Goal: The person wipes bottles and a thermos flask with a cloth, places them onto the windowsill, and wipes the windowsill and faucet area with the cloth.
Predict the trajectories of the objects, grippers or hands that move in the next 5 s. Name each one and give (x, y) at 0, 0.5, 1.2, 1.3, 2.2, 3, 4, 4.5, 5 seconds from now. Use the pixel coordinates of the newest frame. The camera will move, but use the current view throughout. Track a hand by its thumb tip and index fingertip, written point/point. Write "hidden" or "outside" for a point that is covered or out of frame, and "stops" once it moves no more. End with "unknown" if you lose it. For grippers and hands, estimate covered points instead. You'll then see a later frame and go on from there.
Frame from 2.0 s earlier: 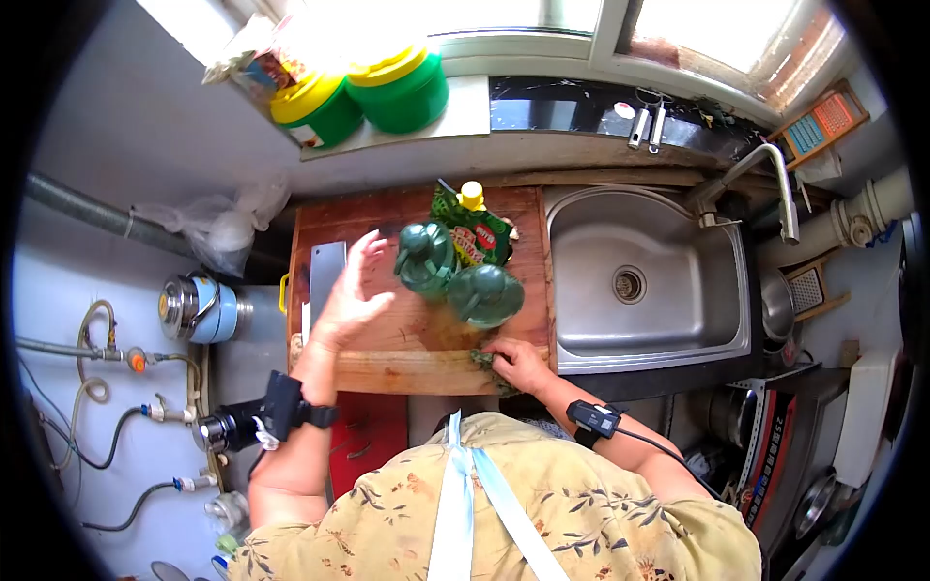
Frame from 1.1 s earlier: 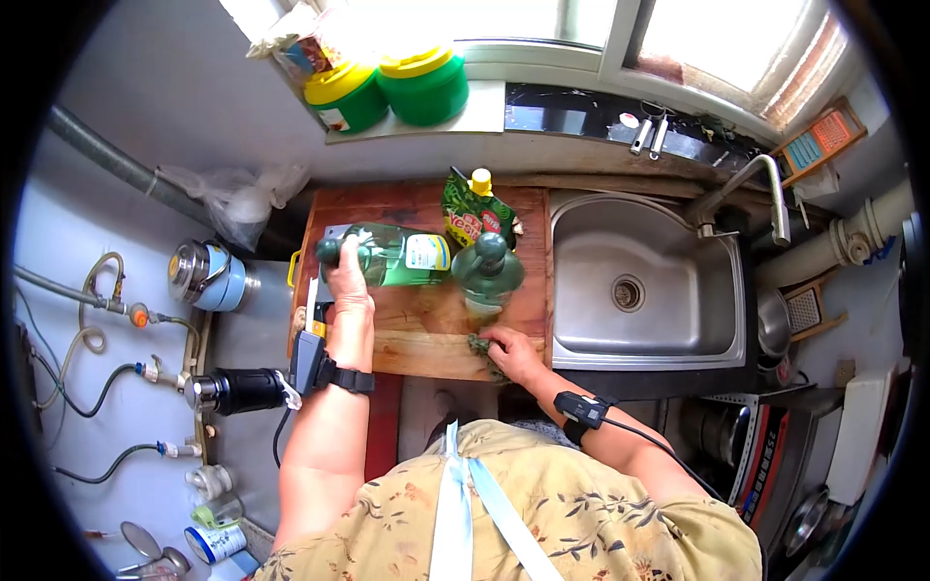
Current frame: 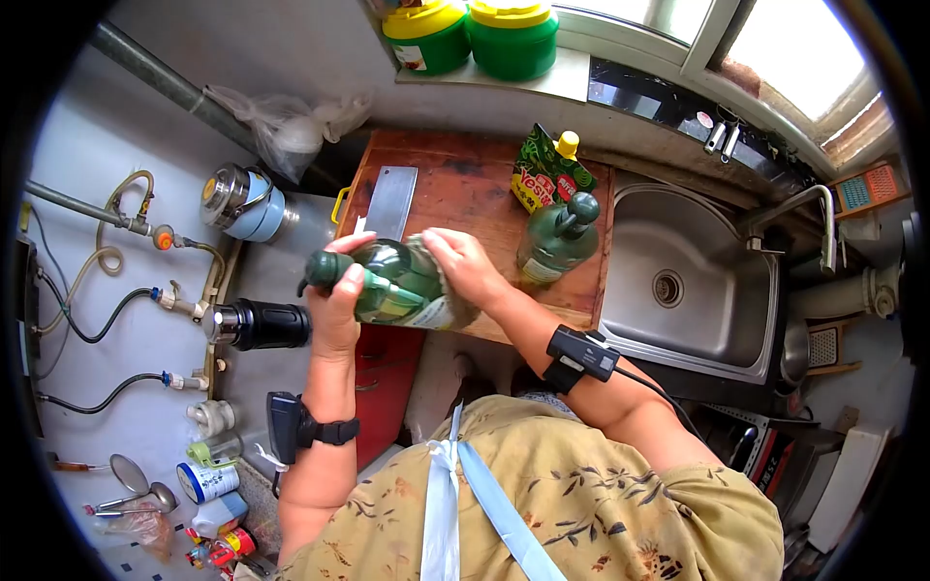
green pump bottle of dish soap: (395, 285) (408, 280) (383, 281) (374, 281) (404, 266) (429, 262) (417, 221) (443, 220) (446, 216)
gray-green cleaning cloth: (440, 273) (501, 316) (466, 268) (457, 257) (421, 243) (429, 232) (448, 197) (472, 248) (483, 199)
left hand: (360, 271)/(368, 239) (354, 251)/(372, 223) (315, 263)/(329, 239) (306, 268)/(319, 236) (382, 246)/(359, 194) (426, 229)/(391, 183) (400, 233)/(423, 207) (460, 245)/(431, 205) (449, 219)/(434, 178)
right hand: (428, 234)/(417, 236) (469, 259)/(447, 282) (465, 255)/(448, 242) (464, 250)/(447, 239) (421, 290)/(410, 250) (439, 236)/(423, 223) (420, 237)/(434, 196) (449, 291)/(444, 260) (454, 234)/(455, 200)

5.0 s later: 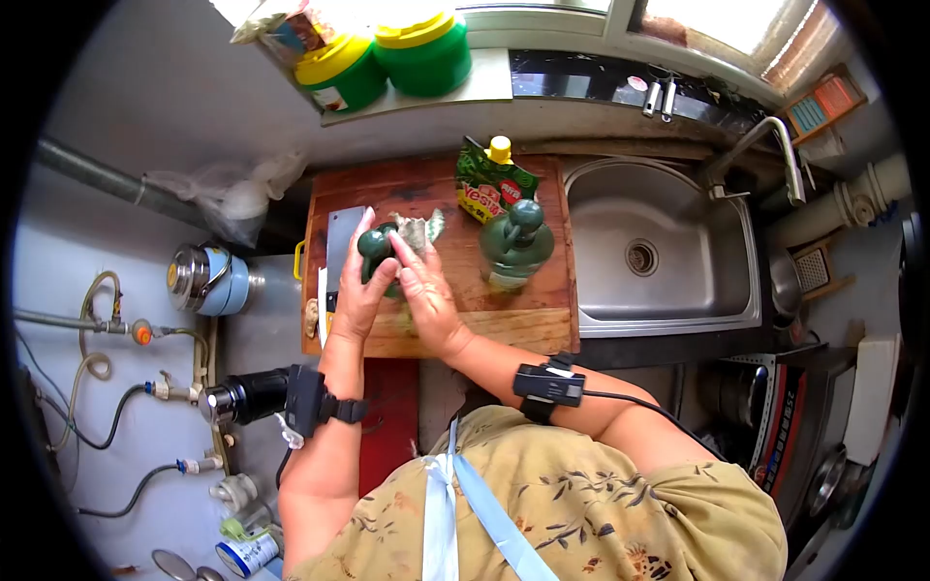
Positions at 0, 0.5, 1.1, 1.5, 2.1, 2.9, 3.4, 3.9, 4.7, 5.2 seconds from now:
green pump bottle of dish soap: (388, 259) (401, 271) (389, 294) (332, 311) (358, 207) (593, 54) (607, 39) (614, 39) (606, 51) (606, 51)
gray-green cleaning cloth: (418, 232) (435, 277) (389, 280) (415, 346) (515, 339) (572, 319) (611, 311) (615, 306) (594, 308) (573, 316)
left hand: (389, 264)/(367, 223) (410, 249)/(386, 219) (323, 266)/(327, 253) (251, 298)/(258, 264) (230, 168)/(256, 117) outside outside outside (427, 202)/(434, 158) (541, 248)/(538, 209)
right hand: (399, 276)/(392, 240) (437, 271)/(427, 258) (358, 323)/(348, 283) (424, 285)/(393, 293) (514, 328)/(498, 304) (579, 312)/(569, 289) (621, 305)/(610, 283) (624, 301)/(615, 281) (608, 294)/(595, 276) (587, 302)/(574, 281)

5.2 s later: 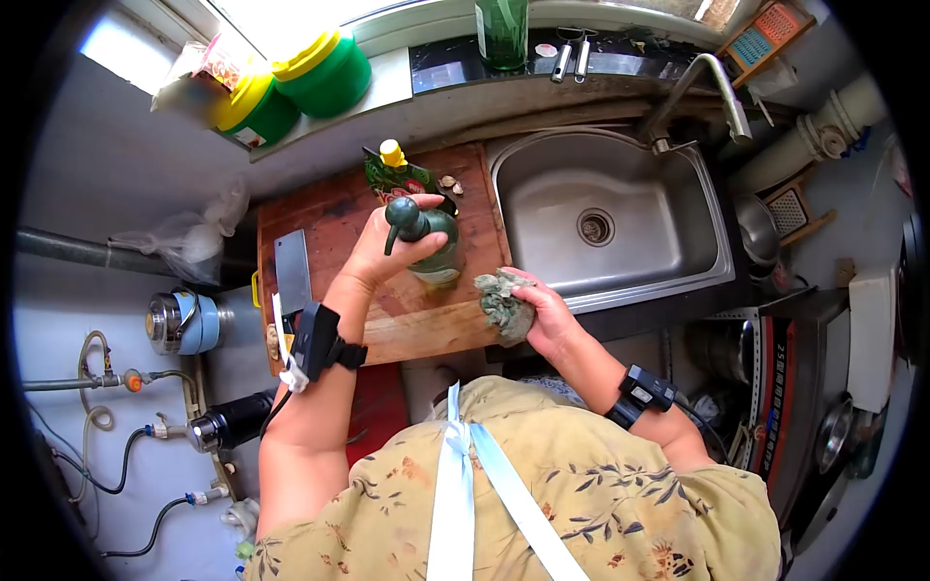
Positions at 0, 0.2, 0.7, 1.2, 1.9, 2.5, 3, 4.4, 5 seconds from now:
green bottle with raised pump: (429, 244) (420, 246) (362, 293) (345, 322) (373, 329) (357, 292) (353, 301) (321, 312) (359, 306)
gray-green cleaning cloth: (503, 305) (530, 319) (375, 274) (399, 279) (336, 285) (342, 265) (354, 254) (397, 358) (385, 262)
left hand: (444, 243)/(440, 203) (415, 229)/(415, 206) (302, 249)/(321, 254) (255, 304)/(281, 287) (331, 306)/(322, 247) (318, 261)/(319, 242) (305, 279)/(295, 240) (305, 361)/(294, 283) (354, 325)/(343, 287)
right hand: (514, 289)/(501, 268) (541, 300)/(530, 278) (379, 322)/(360, 279) (410, 292)/(400, 271) (316, 253)/(301, 286) (351, 307)/(335, 274) (352, 248)/(351, 260) (385, 288)/(352, 318) (389, 260)/(368, 271)

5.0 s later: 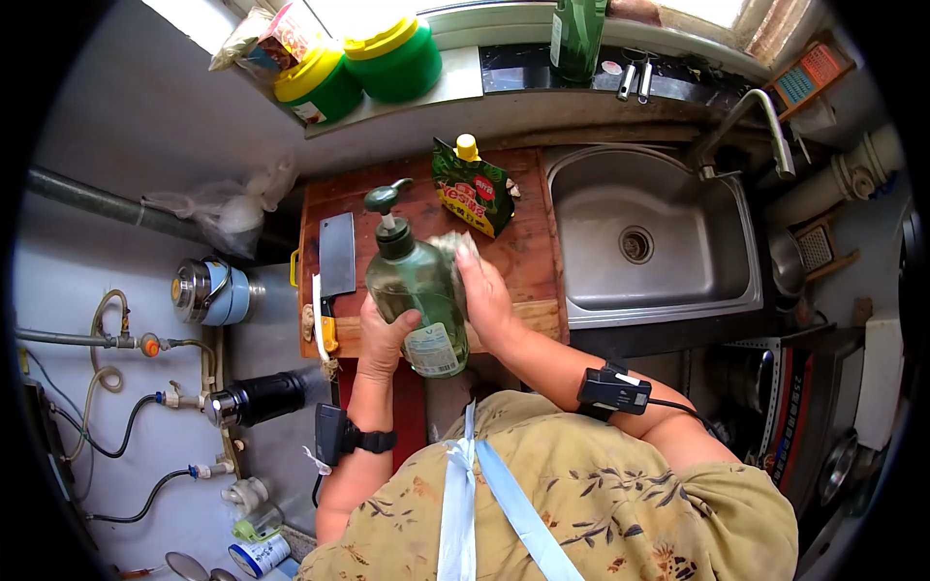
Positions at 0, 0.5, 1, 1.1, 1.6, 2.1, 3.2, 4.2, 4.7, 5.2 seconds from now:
green bottle with raised pump: (416, 295) (403, 275) (415, 292) (417, 299) (418, 299) (424, 285) (378, 282) (365, 304) (372, 301) (415, 296)
gray-green cleaning cloth: (455, 253) (442, 224) (416, 233) (429, 255) (442, 269) (457, 219) (446, 277) (471, 289) (501, 308) (475, 247)
left hand: (420, 312)/(405, 273) (427, 281)/(394, 267) (414, 303)/(399, 261) (413, 311)/(403, 264) (405, 306)/(411, 262) (433, 285)/(406, 253) (372, 284)/(349, 256) (287, 290)/(296, 268) (322, 293)/(322, 261) (424, 298)/(427, 266)
right hand: (460, 251)/(434, 260) (405, 277)/(437, 235) (409, 222)/(396, 226) (408, 226)/(387, 236) (415, 217)/(388, 230) (453, 250)/(447, 228) (446, 305)/(435, 273) (456, 295)/(454, 259) (493, 294)/(496, 288) (499, 228)/(459, 226)

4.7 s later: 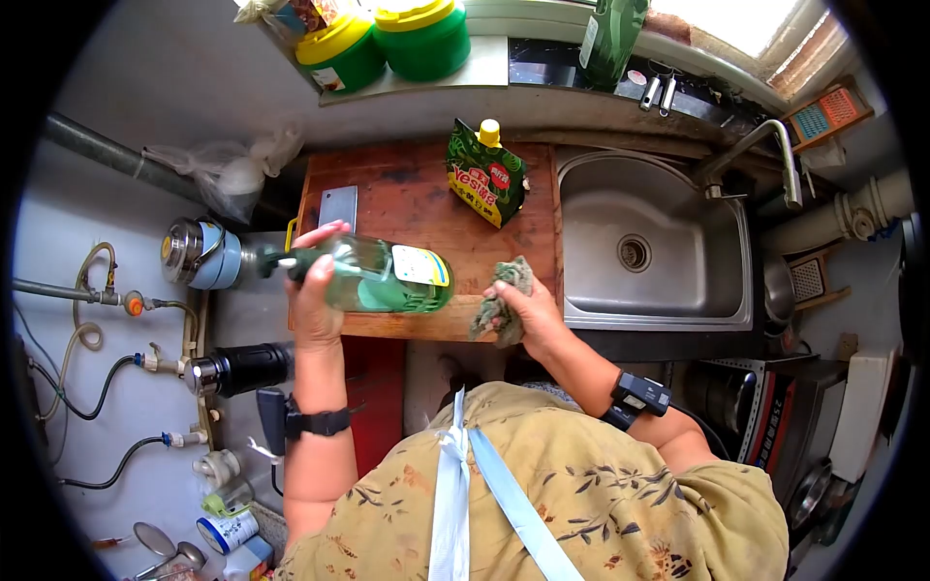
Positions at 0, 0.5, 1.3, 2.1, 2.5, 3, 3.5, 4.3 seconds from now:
green bottle with raised pump: (376, 276) (419, 276) (423, 272) (420, 266) (421, 271) (426, 268) (432, 284) (432, 284)
gray-green cleaning cloth: (504, 298) (494, 231) (393, 194) (427, 227) (477, 292) (469, 279) (487, 300) (490, 304)
left hand: (327, 262)/(329, 228) (430, 278)/(438, 247) (435, 277)/(404, 221) (426, 275)/(388, 223) (440, 276)/(385, 225) (448, 282)/(398, 241) (396, 316)/(338, 248) (211, 364)/(184, 380)
right hand: (498, 283)/(500, 277) (522, 215)/(479, 208) (397, 203)/(391, 200) (428, 221)/(417, 219) (471, 283)/(469, 282) (473, 291)/(459, 270) (491, 302)/(475, 287) (490, 297)/(479, 283)

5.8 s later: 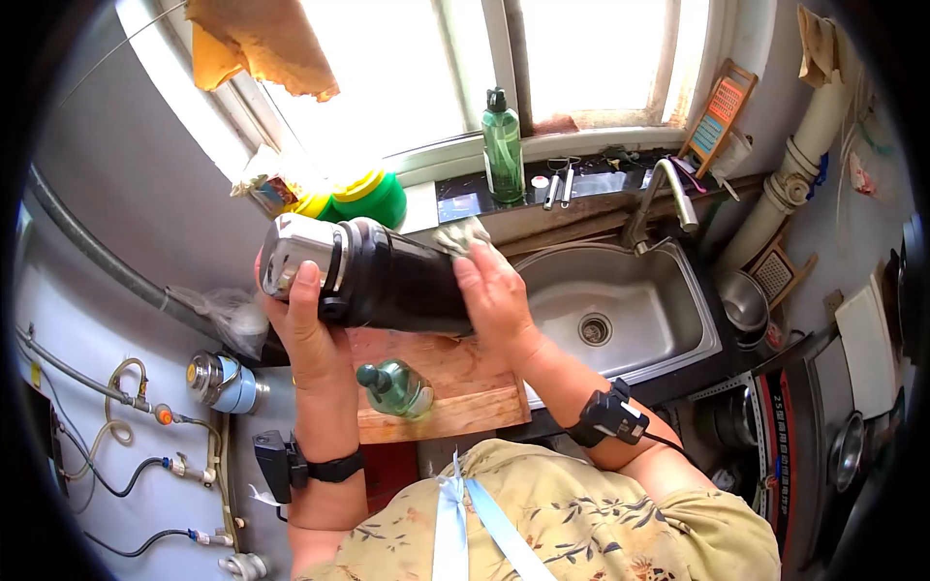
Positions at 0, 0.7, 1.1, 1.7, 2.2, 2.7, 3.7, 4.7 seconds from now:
gray-green cleaning cloth: (461, 237) (446, 248) (398, 264) (476, 295) (516, 339) (461, 302) (505, 316) hidden
black thermos flask with steel cap: (375, 279) (409, 289) (447, 349) (449, 331) (434, 318) (431, 313) (436, 323) (462, 316)
left hand: (311, 266)/(291, 234) (426, 288)/(380, 249) (461, 317)/(417, 260) (454, 318)/(412, 269) (387, 286)/(370, 256) (382, 279)/(367, 273) (366, 301)/(378, 243) (399, 263)/(397, 268)
right hand: (466, 264)/(462, 249) (432, 301)/(432, 260) (397, 276)/(395, 264) (443, 281)/(432, 280) (509, 310)/(484, 309) (431, 342)/(421, 296) (531, 304)/(476, 308) (497, 267)/(446, 285)

